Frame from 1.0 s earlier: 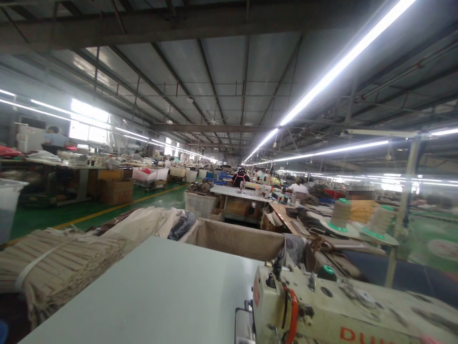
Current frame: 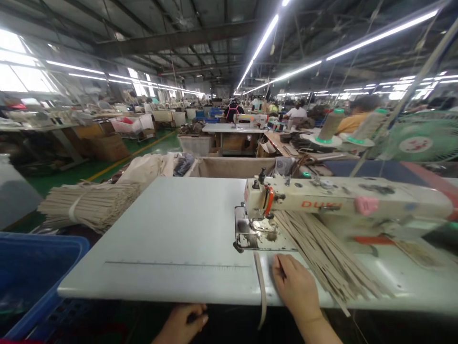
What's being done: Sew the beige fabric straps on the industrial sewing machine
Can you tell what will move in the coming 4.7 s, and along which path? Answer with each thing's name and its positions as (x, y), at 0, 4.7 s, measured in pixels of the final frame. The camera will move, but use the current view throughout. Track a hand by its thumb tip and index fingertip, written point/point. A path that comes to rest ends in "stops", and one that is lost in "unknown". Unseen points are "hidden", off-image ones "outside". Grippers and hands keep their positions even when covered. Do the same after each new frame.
pink-handled thread snips: (280, 267) (252, 238)
single beige fabric strap: (261, 285) (230, 263)
right hand: (276, 256)/(274, 259) (255, 243)/(260, 246)

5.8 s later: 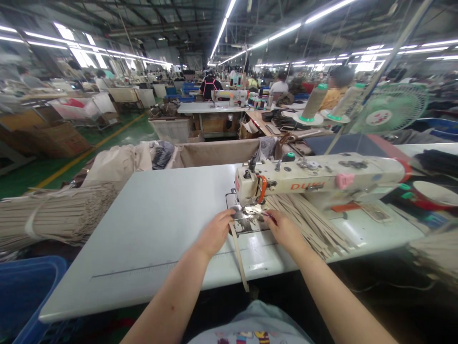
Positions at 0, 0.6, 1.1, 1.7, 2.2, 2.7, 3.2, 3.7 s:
pink-handled thread snips: (265, 217) (261, 210) (259, 212) (257, 215) (261, 217) (316, 195) (309, 196) (309, 196)

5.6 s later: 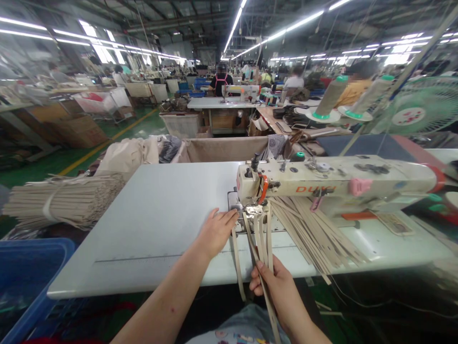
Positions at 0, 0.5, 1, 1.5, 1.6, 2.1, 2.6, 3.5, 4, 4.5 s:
small bunch of beige fabric straps: (263, 258) (265, 257) (263, 256) (263, 256) (262, 256) (264, 253) (264, 253) (264, 250) (269, 252) (275, 260)
right hand: (255, 256)/(256, 258) (257, 256)/(259, 259) (255, 253)/(255, 258) (255, 252)/(254, 257) (255, 251)/(254, 254) (254, 249)/(256, 251) (254, 249)/(257, 256) (252, 243)/(255, 250) (261, 255)/(259, 256) (273, 274)/(265, 280)

